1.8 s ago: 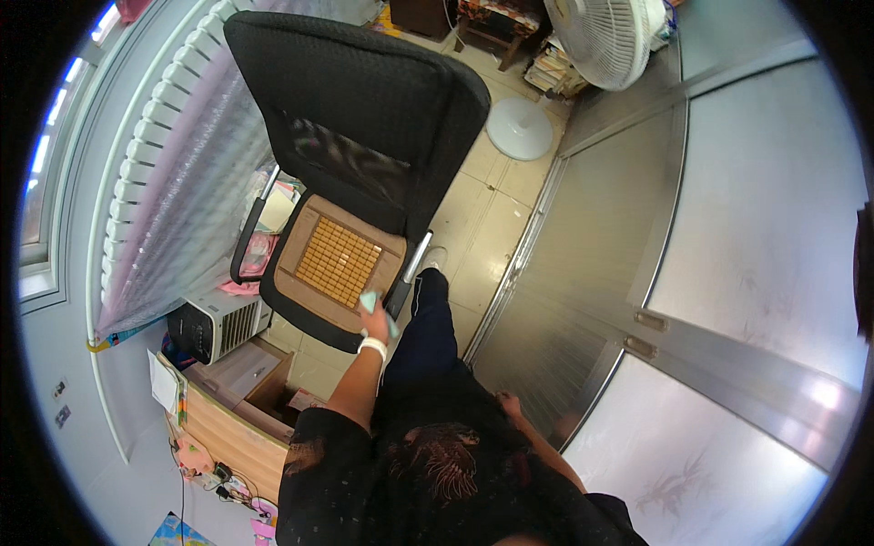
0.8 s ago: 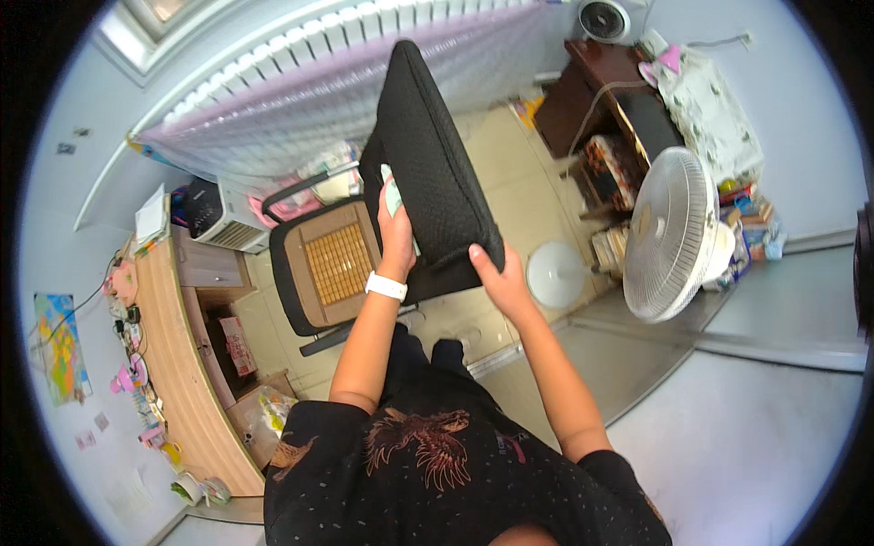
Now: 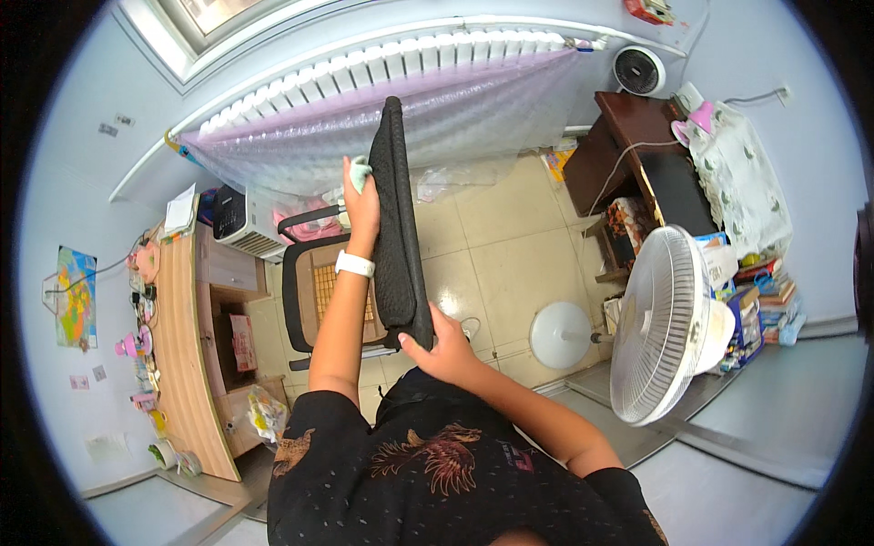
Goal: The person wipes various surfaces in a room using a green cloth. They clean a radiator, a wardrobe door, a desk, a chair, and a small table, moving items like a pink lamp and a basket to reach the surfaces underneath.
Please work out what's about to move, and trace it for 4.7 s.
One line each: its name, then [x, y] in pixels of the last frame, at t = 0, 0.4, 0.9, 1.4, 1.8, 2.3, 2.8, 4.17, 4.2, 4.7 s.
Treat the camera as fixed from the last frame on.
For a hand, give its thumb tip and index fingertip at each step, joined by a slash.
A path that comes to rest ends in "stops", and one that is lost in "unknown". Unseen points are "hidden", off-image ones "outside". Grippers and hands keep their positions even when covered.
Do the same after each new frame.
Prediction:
green cloth: [359, 172] [350, 191] [367, 194] [343, 130] [370, 202] [360, 108] [371, 106] [367, 42] [370, 41] [451, 24]
black office chair: [382, 253] [387, 264] [398, 257] [388, 248] [384, 221] [382, 214] [400, 154] [368, 99] [368, 99] hidden
left hand: [363, 176]/[344, 156] [358, 203]/[340, 180] [387, 203]/[361, 180] [351, 141]/[339, 131] [379, 232]/[364, 186] [371, 115]/[367, 112] [377, 117]/[364, 99] [382, 48]/[379, 36] [384, 48]/[380, 36] [476, 25]/[469, 21]
right hand: [401, 336]/[408, 308] [417, 255]/[438, 199] [405, 236]/[403, 202] [399, 250]/[399, 212] [428, 261]/[410, 213] [462, 198]/[441, 183] [482, 185]/[472, 188] [533, 170]/[536, 178] [535, 179]/[537, 187] [527, 211]/[528, 213]

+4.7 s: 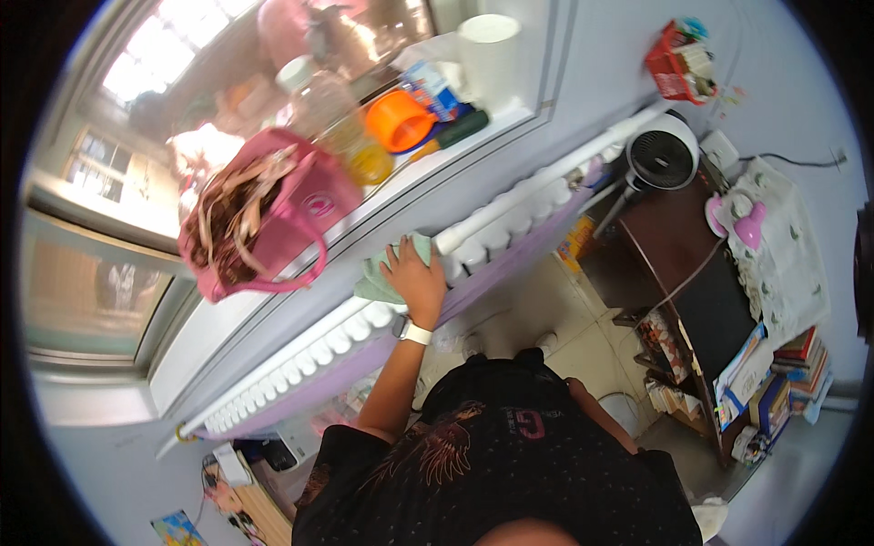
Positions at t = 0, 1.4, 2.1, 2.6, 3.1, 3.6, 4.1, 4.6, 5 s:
green cloth: [392, 269] [536, 161] [672, 126] [674, 127] [678, 132] [645, 217] [673, 252] [707, 262] [702, 258]
left hand: [429, 248]/[413, 240] [548, 169]/[532, 149] [675, 146]/[684, 128] [669, 150]/[678, 129] [670, 157]/[683, 138] [650, 256]/[663, 239] [651, 271]/[675, 270] [684, 279]/[707, 278] [670, 284]/[684, 281]
right hand: [559, 387]/[559, 383] [588, 405]/[584, 406] [657, 295]/[665, 287] [663, 168]/[682, 141] [666, 168]/[684, 143] [674, 198]/[692, 185] [641, 322]/[651, 325] [644, 320]/[654, 325] [690, 292]/[704, 289]

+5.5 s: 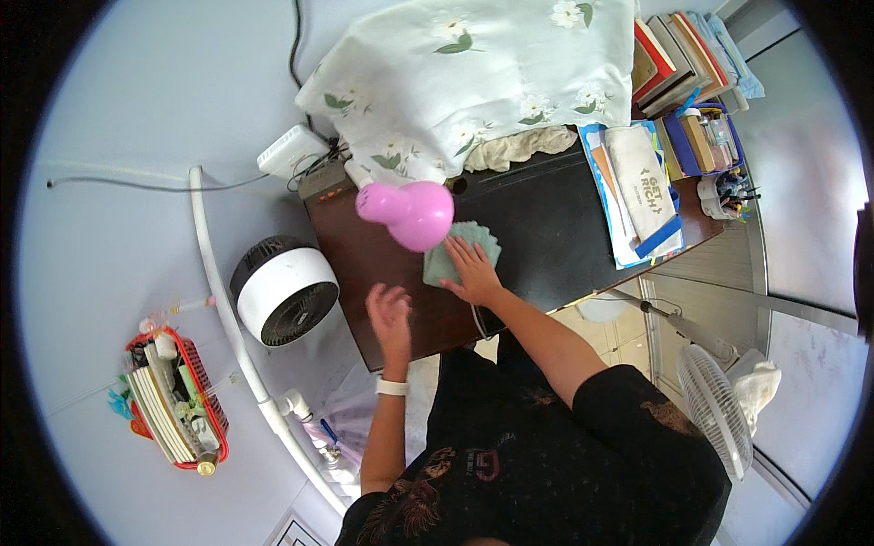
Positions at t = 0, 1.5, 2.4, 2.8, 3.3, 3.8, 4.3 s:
green cloth: [462, 254] [425, 268] [415, 233] [462, 225] [446, 225] [452, 268] [456, 262]
pink desk lamp: [406, 210] [416, 329] [396, 258] [374, 218] stops
white power cord: [477, 317] [477, 317] [477, 317] [477, 317] [477, 317] [477, 317] [464, 262]
left hand: [406, 303]/[384, 284] [434, 346]/[386, 330] [411, 273]/[365, 253] [386, 226]/[343, 213] [403, 296]/[386, 293] [471, 286]/[463, 270] [475, 281]/[461, 250]
right hand: [441, 281]/[449, 241] [428, 297]/[406, 287] [403, 278]/[391, 255] [474, 257]/[450, 249] [443, 264]/[424, 246] [470, 313]/[456, 296] [485, 305]/[483, 295]

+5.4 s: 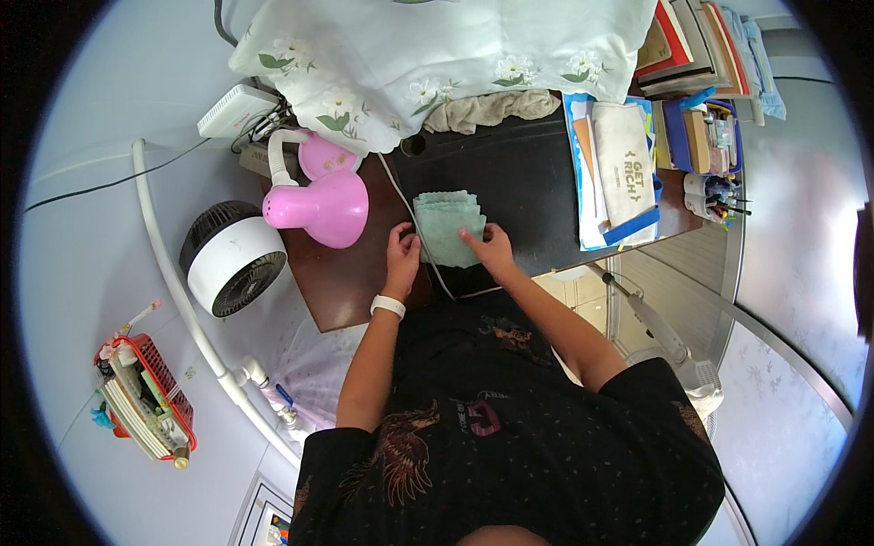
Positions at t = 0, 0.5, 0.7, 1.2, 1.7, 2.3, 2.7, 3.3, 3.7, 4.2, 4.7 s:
green cloth: [449, 227] [459, 238] [472, 244] [515, 246] [498, 243] [475, 261] [438, 307] [384, 310] [421, 308] [466, 333] [512, 298]
left hand: [419, 237]/[413, 224] [433, 242]/[429, 237] [441, 248]/[429, 228] [490, 255]/[482, 232] [467, 252]/[446, 210] [447, 284]/[443, 244] [401, 322]/[367, 262] [362, 321]/[300, 254] [390, 334]/[362, 294] [435, 378]/[432, 344] [483, 323]/[463, 244]
right hand: [461, 234]/[475, 227] [475, 240]/[491, 231] [485, 249]/[495, 241] [532, 217]/[527, 209] [517, 252]/[521, 217] [505, 271]/[499, 241] [496, 299]/[490, 248] [459, 292]/[456, 220] [479, 296]/[471, 273] [528, 346]/[522, 330] [551, 281]/[560, 262]

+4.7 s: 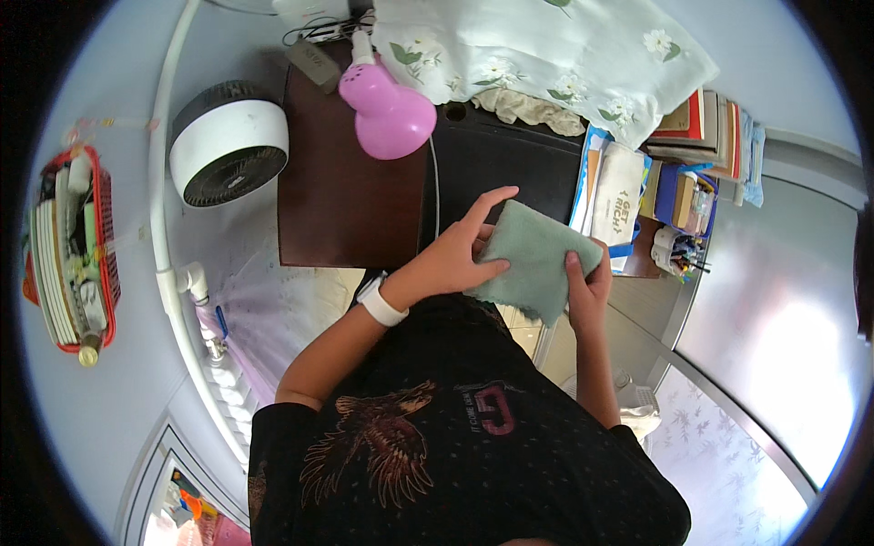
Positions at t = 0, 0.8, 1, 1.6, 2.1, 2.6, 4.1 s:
green cloth: [537, 259] [509, 209] [499, 205] [529, 154] [501, 212] [479, 223] [630, 238]
crumpled beige rag: [530, 111] [530, 111] [530, 111] [530, 111] [535, 161] [534, 127] [534, 127]
left hand: [510, 272]/[516, 194] [491, 222]/[507, 195] [475, 222]/[492, 196] [495, 173]/[505, 138] [460, 235]/[487, 208] [422, 259]/[447, 233] [531, 188]/[496, 133]
right hand: [569, 255]/[577, 243] [491, 207]/[511, 182] [483, 206]/[502, 180] [495, 156]/[509, 128] [473, 246]/[499, 194] [446, 263]/[477, 209] [617, 248]/[632, 231]

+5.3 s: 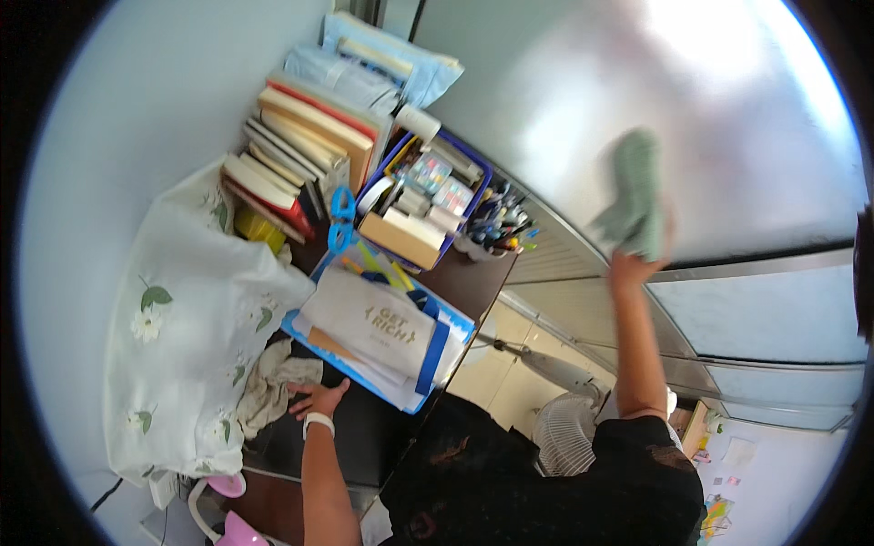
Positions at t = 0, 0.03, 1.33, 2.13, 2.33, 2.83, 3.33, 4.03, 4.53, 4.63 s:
green cloth: [634, 195] [681, 188] [54, 269] hidden hidden hidden hidden hidden hidden hidden
left hand: [349, 383]/[289, 386] [350, 382]/[288, 386] [356, 373]/[295, 379] [366, 353]/[317, 346] [361, 418]/[329, 398] outside outside outside outside outside
right hand: [628, 212]/[651, 192] [661, 197]/[686, 180] [85, 267]/[57, 275] unknown

